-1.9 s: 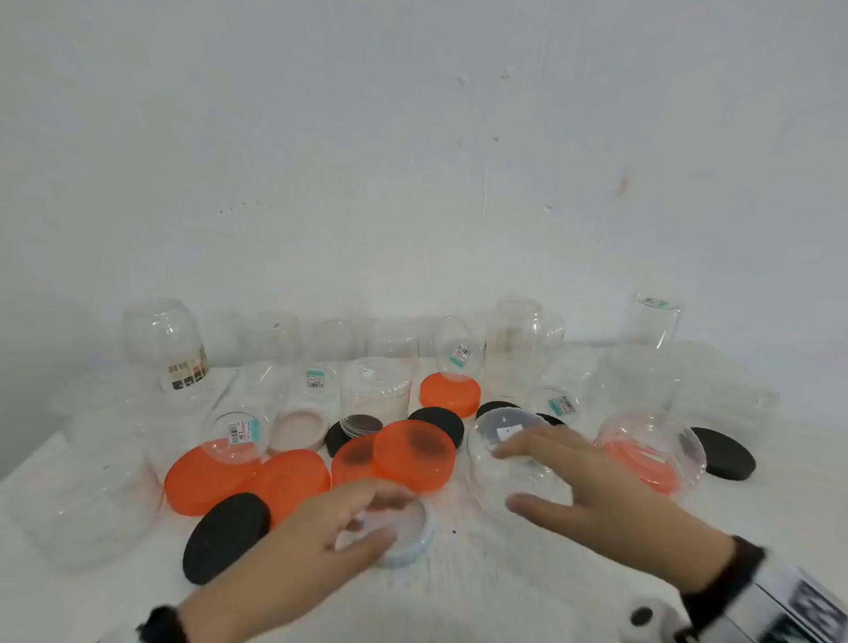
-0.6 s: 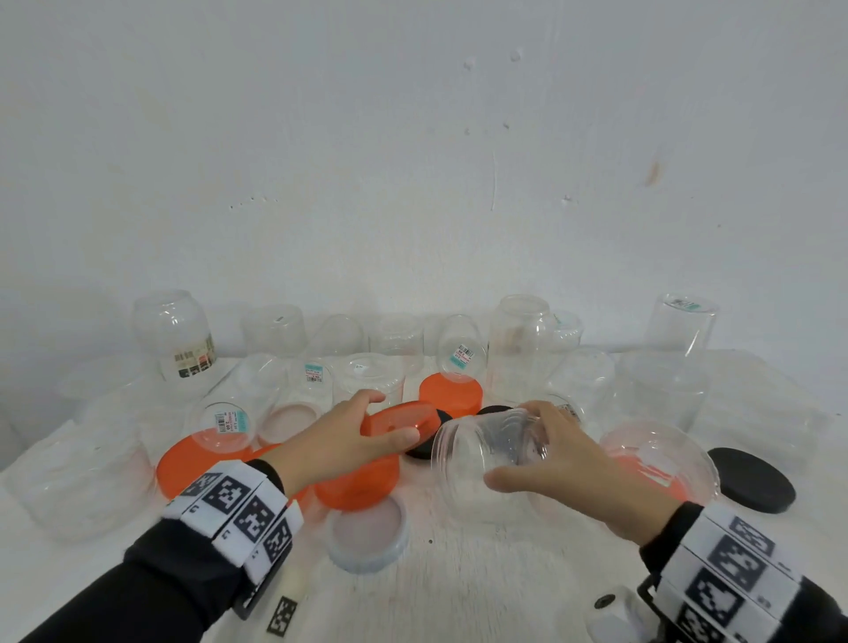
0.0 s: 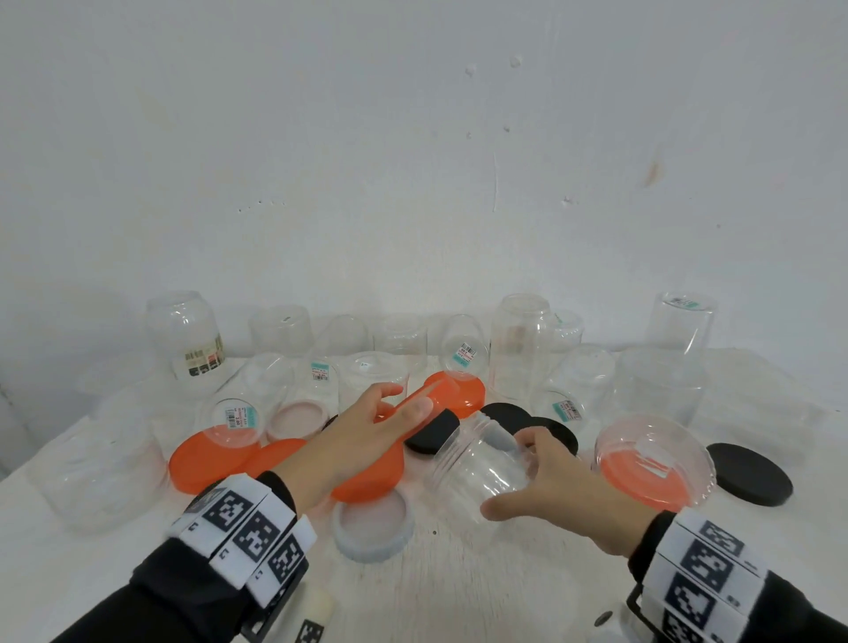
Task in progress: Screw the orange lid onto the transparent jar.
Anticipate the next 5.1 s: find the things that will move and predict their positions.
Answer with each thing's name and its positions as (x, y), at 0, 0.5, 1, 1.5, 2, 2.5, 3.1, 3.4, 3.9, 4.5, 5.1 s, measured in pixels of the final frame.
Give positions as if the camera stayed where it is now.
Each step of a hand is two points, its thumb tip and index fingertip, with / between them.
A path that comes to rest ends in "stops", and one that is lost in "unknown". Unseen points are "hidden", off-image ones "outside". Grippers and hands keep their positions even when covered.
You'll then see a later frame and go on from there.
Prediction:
orange screw lid: (421, 406) (459, 427) (494, 467) (488, 464) (475, 467) (476, 471) (478, 471) stops
wide transparent jar: (482, 467) (495, 499) (491, 518) (482, 515) (471, 517) (470, 522) (474, 523) stops
left hand: (425, 396)/(410, 382) (479, 444)/(452, 391) (514, 518)/(482, 414) (513, 519)/(452, 396) (473, 541)/(461, 447) (479, 538)/(457, 450) (480, 537)/(455, 449) (482, 537)/(455, 449) (481, 534)/(458, 448) (480, 535)/(456, 446) (480, 536)/(450, 441)
right hand: (477, 508)/(507, 449) (501, 549)/(512, 455) (490, 552)/(493, 451) (496, 543)/(500, 447) (475, 519)/(438, 416) (481, 519)/(428, 431) (444, 510)/(449, 419) (447, 509)/(436, 428) (442, 497)/(451, 425) (443, 505)/(432, 426) (454, 514)/(420, 441)

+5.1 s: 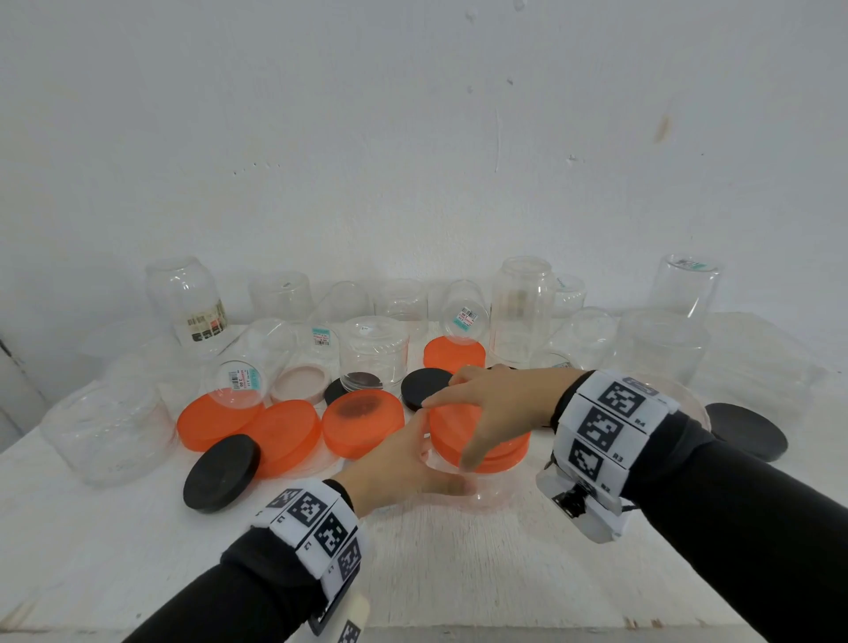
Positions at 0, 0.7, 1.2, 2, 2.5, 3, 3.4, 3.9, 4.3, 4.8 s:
orange screw lid: (478, 431) (478, 430) (478, 431) (476, 432) (475, 431) (477, 429) (481, 428) (482, 428) (415, 409) (127, 426)
wide transparent jar: (474, 479) (475, 478) (475, 479) (472, 479) (472, 480) (472, 480) (476, 481) (479, 481) (419, 466) (164, 479)
wide transparent jar: (681, 396) (681, 396) (681, 396) (681, 396) (681, 396) (681, 396) (681, 396) (654, 431) (631, 432) (558, 389)
left hand: (477, 488)/(449, 400) (477, 488)/(454, 406) (476, 488)/(455, 407) (474, 490)/(454, 408) (477, 491)/(457, 405) (475, 494)/(459, 402) (479, 499)/(457, 396) (488, 487)/(444, 378) (422, 468)/(388, 352) (123, 497)/(95, 393)
right hand: (451, 467)/(419, 400) (447, 465)/(429, 386) (449, 465)/(426, 391) (447, 471)/(430, 391) (441, 463)/(439, 388) (432, 455)/(444, 389) (513, 409)/(513, 349) (595, 467)/(590, 370) (609, 464)/(593, 358) (568, 427)/(584, 334)

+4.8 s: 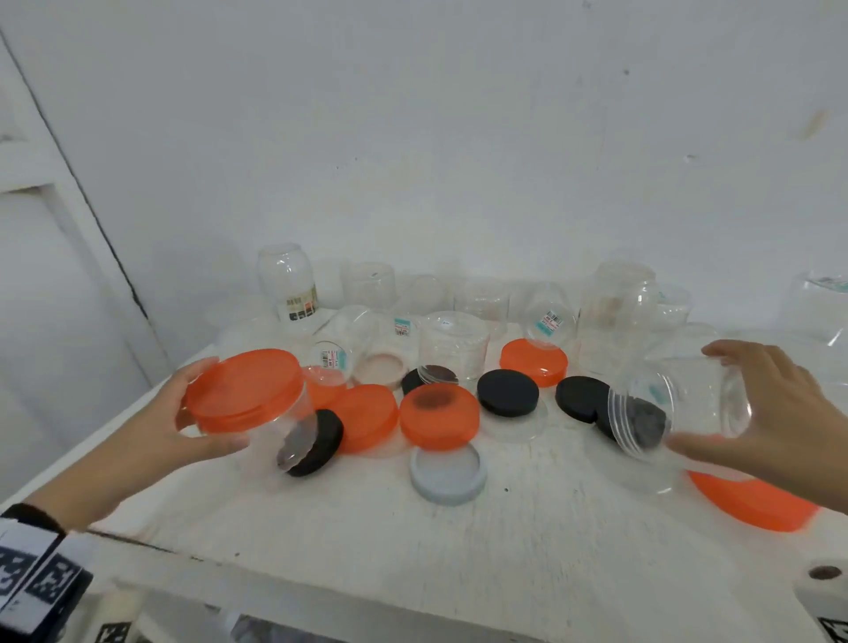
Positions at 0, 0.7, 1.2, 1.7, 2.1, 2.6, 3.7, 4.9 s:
orange screw lid: (245, 388) (204, 414) (192, 429) stops
wide transparent jar: (269, 440) (220, 469) (210, 474) stops
orange screw lid: (439, 415) (439, 415) (442, 417) (451, 402) (530, 424) (556, 436) (546, 444) (545, 445)
wide transparent jar: (682, 410) (627, 409) (585, 415) (561, 448) (557, 472) (562, 486) (555, 483) (551, 488)
left hand: (236, 450)/(219, 357) (274, 444)/(232, 357) (465, 417)/(448, 365) (481, 420)/(454, 375) (553, 455)/(526, 391) (581, 479)/(553, 382) (528, 498)/(523, 411) (531, 500)/(521, 412)
right hand: (669, 453)/(696, 353) (626, 424)/(654, 360) (573, 462)/(614, 437) (551, 499)/(568, 433) (556, 515)/(549, 428) (553, 507)/(550, 423) (525, 487)/(495, 393) (501, 472)/(508, 391)

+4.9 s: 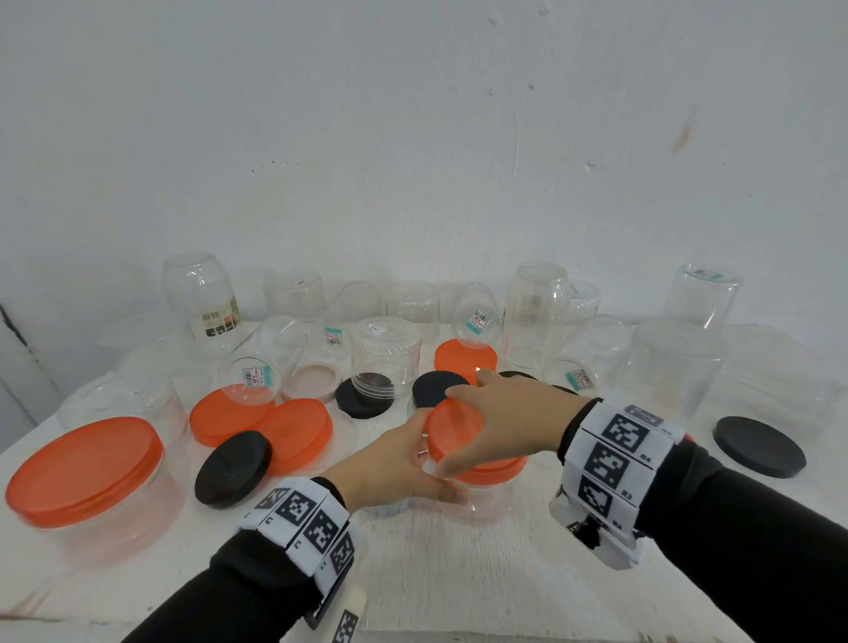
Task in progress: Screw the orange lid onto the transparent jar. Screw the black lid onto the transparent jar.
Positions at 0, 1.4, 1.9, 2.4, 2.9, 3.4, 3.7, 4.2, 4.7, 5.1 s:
orange screw lid: (477, 441) (478, 444) (477, 442) (477, 441) (476, 431) (419, 317) (400, 271) (383, 249) (427, 234) (475, 258)
wide transparent jar: (473, 488) (473, 488) (474, 489) (471, 488) (471, 478) (432, 362) (415, 317) (400, 287) (434, 270) (473, 292)
tall transparent jar: (477, 314) (477, 314) (477, 314) (477, 314) (477, 314) (466, 292) (472, 291) (467, 297) (505, 231) (586, 214)
left hand: (467, 497)/(454, 412) (465, 496)/(455, 412) (467, 499)/(454, 412) (470, 503)/(458, 413) (464, 497)/(464, 404) (410, 382)/(407, 319) (404, 336)/(390, 284) (400, 293)/(374, 261) (453, 261)/(407, 246) (496, 283)/(442, 272)
right hand: (436, 474)/(440, 392) (452, 483)/(433, 394) (439, 471)/(440, 391) (436, 468)/(442, 390) (456, 378)/(462, 362) (462, 322)/(459, 307) (456, 318)/(459, 294) (454, 320)/(457, 305) (499, 266)/(496, 229) (577, 237)/(599, 195)

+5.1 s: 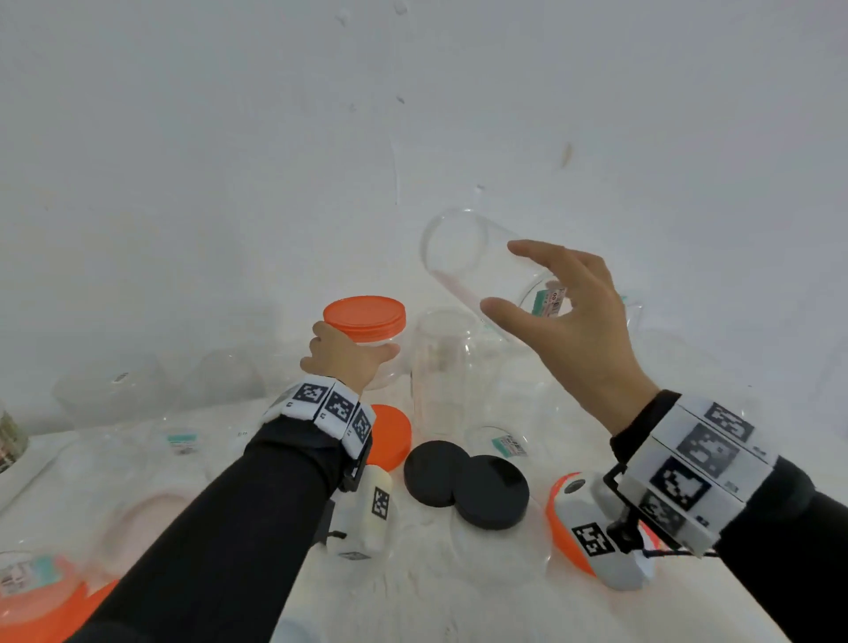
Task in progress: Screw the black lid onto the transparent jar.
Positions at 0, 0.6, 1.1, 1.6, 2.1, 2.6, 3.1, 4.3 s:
orange screw lid: (364, 317) (390, 340) stops
wide transparent jar: (370, 355) (394, 374) (385, 382) stops
tall transparent jar: (492, 272) (500, 334) (490, 398) (484, 460) (464, 511) (435, 527) (393, 540) (410, 611)
black screw lid: (342, 511) (342, 511) (342, 511) (357, 515) (308, 531) (269, 483) (311, 489) (417, 538)
left hand: (396, 340)/(328, 333) (395, 371)/(352, 351) (412, 467)/(375, 425) (394, 506)/(369, 476) (365, 494)/(338, 476) (319, 428)/(286, 420) (365, 429)/(342, 440) (467, 533)/(415, 458)
right hand: (484, 299)/(504, 245) (556, 338)/(559, 310) (553, 380)/(543, 370) (545, 430)/(532, 445) (535, 497)/(497, 507) (460, 589)/(456, 559) outside/(418, 532) outside/(405, 473)

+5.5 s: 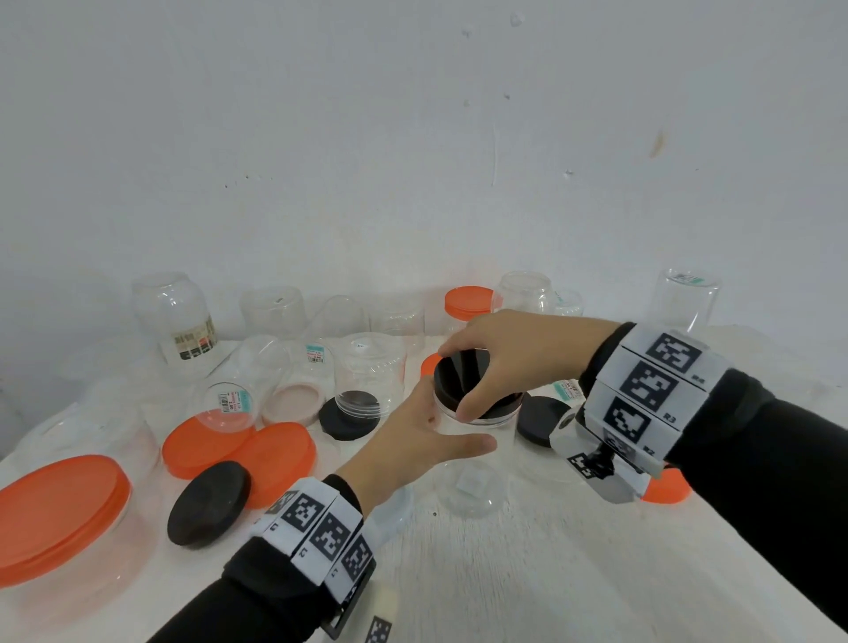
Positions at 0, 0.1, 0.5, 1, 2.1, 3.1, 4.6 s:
right hand: (450, 412)/(433, 357) (455, 413)/(430, 355) (457, 418)/(429, 360) (453, 422)/(440, 364) (462, 423)/(436, 364) (444, 416)/(449, 373) (465, 432)/(431, 369)

